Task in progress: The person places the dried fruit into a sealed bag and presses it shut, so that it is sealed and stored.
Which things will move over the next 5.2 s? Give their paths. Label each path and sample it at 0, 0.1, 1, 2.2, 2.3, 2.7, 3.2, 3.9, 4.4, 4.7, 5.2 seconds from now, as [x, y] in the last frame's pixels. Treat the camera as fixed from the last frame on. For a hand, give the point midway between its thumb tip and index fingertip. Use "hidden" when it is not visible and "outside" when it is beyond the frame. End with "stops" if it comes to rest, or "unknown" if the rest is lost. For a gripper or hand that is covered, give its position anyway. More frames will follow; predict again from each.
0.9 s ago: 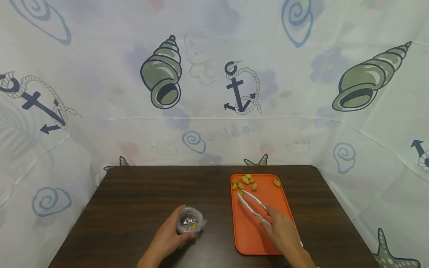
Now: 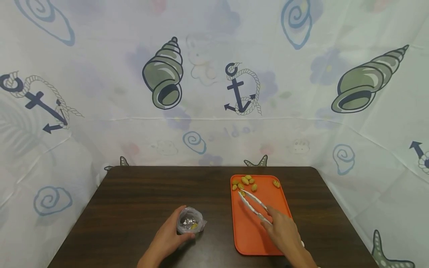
white metal tongs: [265, 213] [265, 213] [262, 213] [253, 216] [251, 216] [247, 216] [240, 218] [232, 224] [227, 226] [223, 226] [220, 227]
yellow-green dried fruit: [243, 194] [243, 193] [238, 193] [227, 195] [226, 195] [221, 197] [214, 200] [204, 207] [199, 211] [196, 213] [194, 214]
right hand: [257, 216] [257, 216] [253, 217] [244, 217] [243, 217] [239, 218] [233, 220] [225, 225] [221, 226] [218, 227] [215, 227]

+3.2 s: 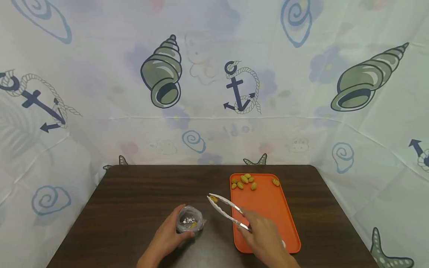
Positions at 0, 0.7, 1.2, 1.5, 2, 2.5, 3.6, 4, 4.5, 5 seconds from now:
white metal tongs: [239, 217] [232, 223] [226, 224] [223, 225] [220, 225] [219, 226] [240, 217] [244, 215] [249, 213] [254, 210]
yellow-green dried fruit: [214, 199] [204, 205] [199, 209] [196, 212] [194, 212] hidden [184, 225] stops
right hand: [233, 219] [225, 224] [220, 225] [218, 226] [215, 226] [215, 226] [231, 220] [236, 217] [240, 215] [246, 211]

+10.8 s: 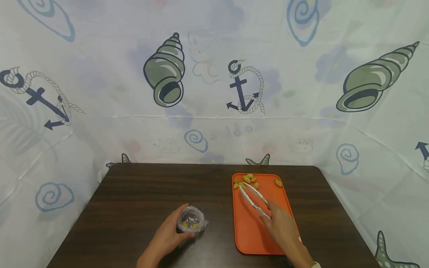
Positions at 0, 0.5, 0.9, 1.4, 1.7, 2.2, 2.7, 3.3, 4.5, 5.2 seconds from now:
white metal tongs: [265, 208] [263, 208] [260, 208] [258, 209] [257, 209] [255, 210] [252, 212] [249, 215] [238, 221] [233, 226]
yellow-green dried fruit: [241, 185] [239, 185] [236, 184] [233, 185] [232, 185] [229, 186] [224, 189] [219, 191] [206, 200] [199, 208]
right hand: [257, 210] [254, 211] [253, 212] [250, 211] [249, 211] [247, 212] [244, 214] [240, 216] [231, 222] [226, 228]

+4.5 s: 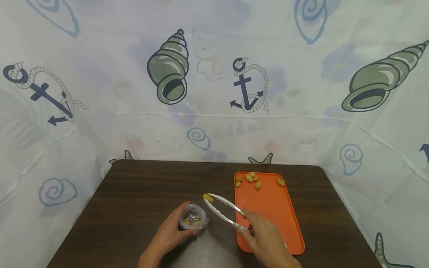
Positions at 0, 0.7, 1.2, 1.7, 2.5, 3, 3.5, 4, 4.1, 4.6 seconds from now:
white metal tongs: [241, 220] [235, 225] [231, 227] [228, 229] [231, 228] [239, 227] [248, 221] [254, 220] [255, 220] [261, 217]
yellow-green dried fruit: [208, 198] [201, 206] [198, 211] [194, 213] [188, 218] stops
right hand: [233, 220] [228, 226] [224, 228] [222, 229] [224, 228] [231, 227] [239, 223] [245, 220] [246, 219] [252, 219]

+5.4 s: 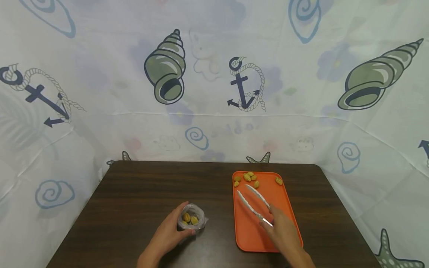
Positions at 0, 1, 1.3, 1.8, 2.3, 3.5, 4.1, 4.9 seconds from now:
white metal tongs: [267, 213] [270, 209] [272, 208] [274, 206] [274, 206] [271, 208] [266, 209] [259, 212]
yellow-green dried fruit: [257, 185] [257, 185] [257, 185] [257, 185] [257, 185] [250, 183] [243, 182] [234, 183]
right hand: [258, 213] [262, 211] [264, 209] [267, 207] [267, 208] [263, 211] [257, 213] [250, 217]

